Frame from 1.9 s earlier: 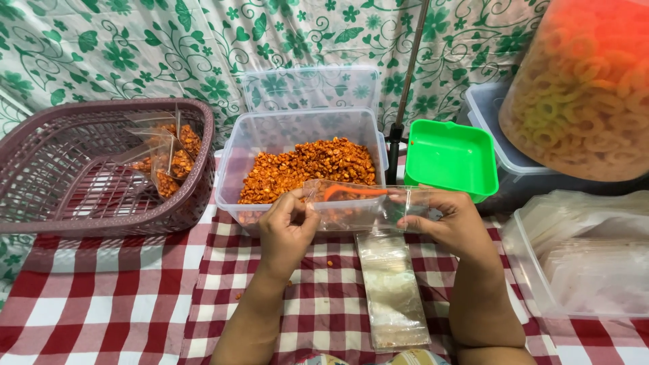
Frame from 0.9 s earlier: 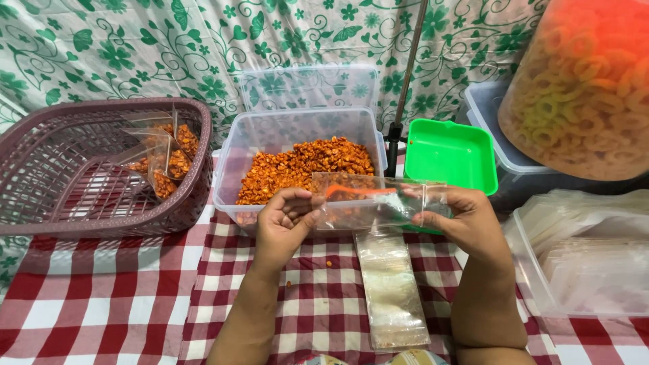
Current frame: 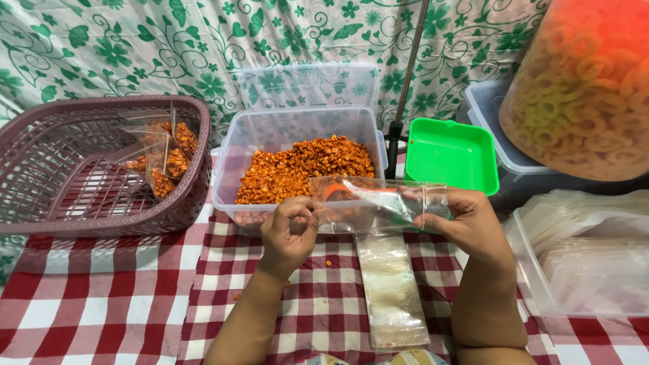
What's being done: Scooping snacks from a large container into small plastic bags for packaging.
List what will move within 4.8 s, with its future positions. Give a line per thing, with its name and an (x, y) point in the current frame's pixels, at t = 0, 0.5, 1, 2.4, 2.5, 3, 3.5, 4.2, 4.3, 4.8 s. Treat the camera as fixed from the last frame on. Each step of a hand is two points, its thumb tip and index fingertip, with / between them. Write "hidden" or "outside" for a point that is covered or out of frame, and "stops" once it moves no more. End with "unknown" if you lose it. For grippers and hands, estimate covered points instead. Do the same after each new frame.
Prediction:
small clear zip bag: (377, 206) (371, 203) (376, 207) (375, 215) (366, 218) (345, 221) (233, 217) (175, 207) (176, 206) (197, 209)
orange plastic scoop: (355, 189) (355, 189) (355, 189) (355, 189) (355, 189) (355, 189) (352, 196) (354, 189) (348, 187) (313, 201)
left hand: (320, 211)/(310, 218) (310, 205)/(306, 219) (316, 211)/(304, 216) (306, 218)/(302, 194) (355, 248)/(335, 205) (356, 254)/(330, 192) (265, 230)/(222, 174) (202, 219)/(166, 173) (201, 220)/(167, 174) (228, 226)/(187, 170)
right hand: (410, 221)/(410, 201) (403, 220)/(404, 198) (411, 225)/(410, 201) (410, 232)/(408, 208) (399, 237)/(397, 214) (409, 214)/(418, 204) (388, 203)/(383, 180) (397, 192)/(384, 183) (391, 189)/(378, 184) (309, 211)/(307, 205)

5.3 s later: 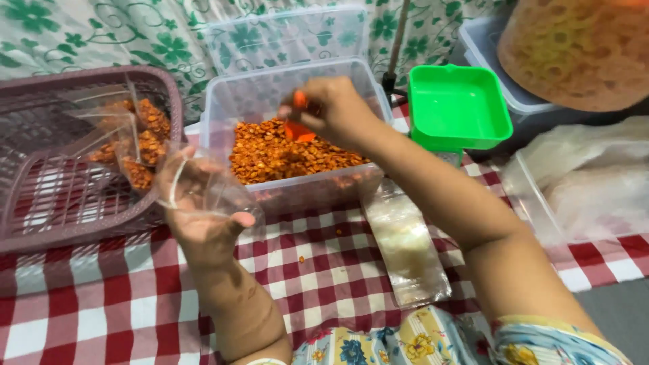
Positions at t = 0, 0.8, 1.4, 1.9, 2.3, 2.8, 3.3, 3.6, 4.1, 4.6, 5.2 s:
small clear zip bag: (210, 191) (165, 190) (180, 185) (245, 159) (250, 155) (227, 154) (223, 167) (221, 162) (224, 164) (225, 165) (247, 154)
orange plastic scoop: (299, 118) (282, 121) (271, 124) (298, 88) (268, 77) (222, 166) (221, 64) (255, 114) (255, 145) (276, 121) (291, 65)
left hand: (256, 219)/(183, 146) (222, 214)/(135, 157) (227, 201)/(148, 149) (278, 177)/(220, 147) (284, 170)/(222, 145) (265, 163)/(215, 139) (261, 172)/(204, 143) (259, 171)/(204, 140) (260, 170)/(205, 137) (263, 168)/(208, 136) (279, 168)/(223, 142)
right hand: (283, 121)/(287, 120) (258, 148)/(253, 144) (261, 129)/(245, 137) (296, 46)/(283, 47) (259, 29)/(238, 32) (186, 208)/(174, 210) (222, 98)/(207, 91) (253, 123)/(251, 118) (243, 152)/(249, 155) (262, 82)/(269, 112) outside/(295, 25)

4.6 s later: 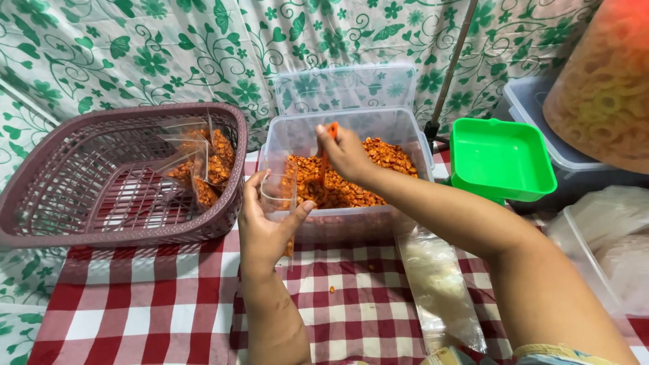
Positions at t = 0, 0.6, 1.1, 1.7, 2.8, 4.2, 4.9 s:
small clear zip bag: (280, 198) (298, 190) (296, 191) (279, 188) (287, 197) (293, 189) (276, 192)
orange plastic scoop: (326, 162) (346, 117) (296, 146) (290, 191) (313, 169) (324, 118) (281, 202)
left hand: (312, 204)/(268, 172) (325, 204)/(279, 177) (322, 202)/(275, 177) (298, 207)/(276, 180) (318, 201)/(273, 173) (320, 200)/(272, 176) (294, 204)/(264, 178)
right hand: (318, 129)/(320, 154) (358, 55)/(353, 85) (273, 113)/(282, 129) (270, 240)/(272, 225) (298, 169)/(309, 183) (330, 51)/(330, 85) (260, 254)/(266, 244)

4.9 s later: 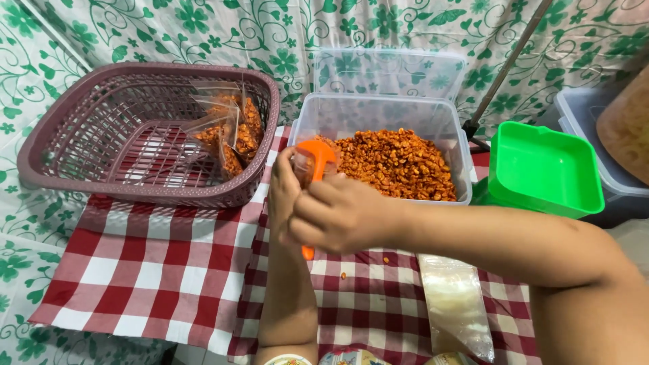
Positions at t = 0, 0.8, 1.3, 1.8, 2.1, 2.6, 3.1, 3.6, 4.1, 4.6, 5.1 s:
small clear zip bag: (306, 167) (307, 174) (305, 172) (312, 174) (320, 169) (312, 184) (305, 179) (306, 177) (308, 177) (314, 171) (322, 170)
orange plastic scoop: (317, 177) (330, 157) (336, 148) (360, 121) (378, 91) (306, 152) (345, 130) (331, 148) (343, 152) (366, 119) (378, 86)
left hand: (322, 183)/(297, 152) (341, 179)/(295, 148) (336, 178)/(293, 147) (340, 181)/(297, 149) (346, 182)/(302, 150) (349, 187)/(307, 152) (340, 182)/(298, 151) (337, 179)/(298, 150) (339, 179)/(298, 149) (343, 181)/(299, 152) (342, 184)/(300, 153)
right hand: (291, 226)/(297, 218) (318, 166)/(319, 160) (321, 143)/(329, 159) (384, 67)/(374, 97) (407, 16)/(396, 54) (300, 143)/(306, 147) (357, 158)/(348, 151) (324, 153)/(326, 149) (329, 133)/(335, 156) (379, 74)/(370, 106) (403, 6)/(390, 53)

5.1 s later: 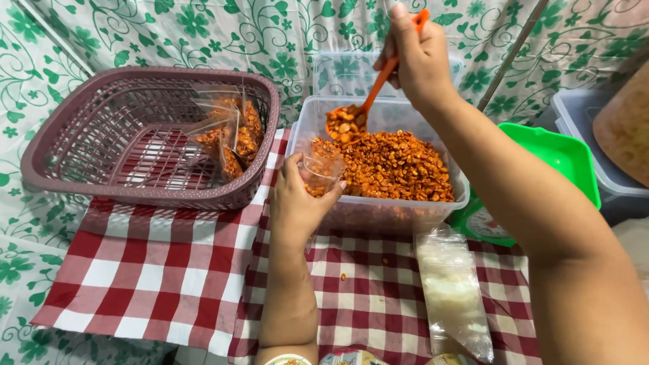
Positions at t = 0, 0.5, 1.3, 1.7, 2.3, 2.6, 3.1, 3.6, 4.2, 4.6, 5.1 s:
small clear zip bag: (321, 172) (315, 176) (305, 182) (307, 178) (315, 172) (317, 171) (315, 175) (313, 180) (371, 217) (406, 238) (400, 262)
orange plastic scoop: (375, 89) (291, 175) (335, 133) (336, 155) (369, 116) (376, 89) (309, 169) (368, 141) (411, 190) (415, 190) (416, 195)
left hand: (340, 185)/(299, 155) (342, 188)/(304, 165) (332, 188)/(300, 151) (341, 184)/(303, 151) (339, 184)/(296, 155) (338, 184)/(297, 155) (332, 188)/(301, 168) (349, 198)/(308, 156) (398, 260)/(377, 183) (441, 274)/(428, 197) (429, 291)/(403, 236)
right hand: (398, 11)/(386, 57) (289, 174)/(289, 163) (329, 143)/(335, 140) (322, 159)/(333, 166) (382, 60)/(376, 94) (394, 13)/(387, 61) (301, 181)/(297, 170) (398, 186)/(394, 180) (407, 201)/(410, 194) (404, 196)/(412, 198) (408, 195)/(415, 198)

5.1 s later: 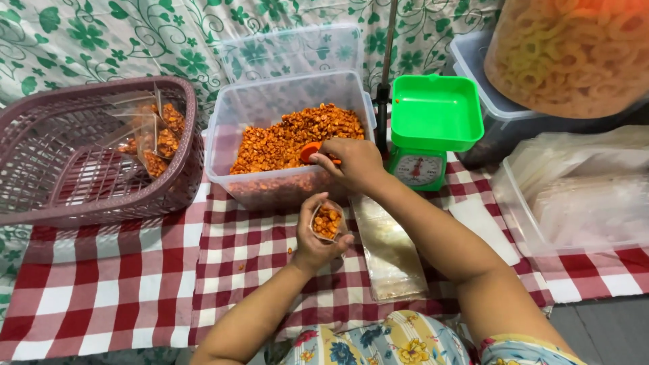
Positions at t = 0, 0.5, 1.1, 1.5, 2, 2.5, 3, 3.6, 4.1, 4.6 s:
small clear zip bag: (327, 221) (333, 222) (338, 174) (457, 55) (477, 89) (465, 101) stops
orange plastic scoop: (322, 155) (322, 157) hidden hidden hidden hidden (311, 145) (323, 158) stops
left hand: (351, 240)/(321, 196) (357, 240)/(329, 204) (370, 201)/(341, 131) (485, 68)/(478, 22) (481, 119)/(488, 72) (490, 109)/(491, 24) (381, 190)/(368, 148) (343, 239)/(339, 214) (338, 232)/(334, 209) (338, 231)/(334, 209)
right hand: (312, 156)/(325, 159) (313, 156)/(325, 160) (323, 153)/(336, 155) (324, 159)/(332, 163) (336, 158)/(342, 164) (339, 157)/(344, 165) (315, 150)/(320, 159) (310, 167)/(320, 160) (396, 151)/(410, 122) (507, 97)/(510, 105)

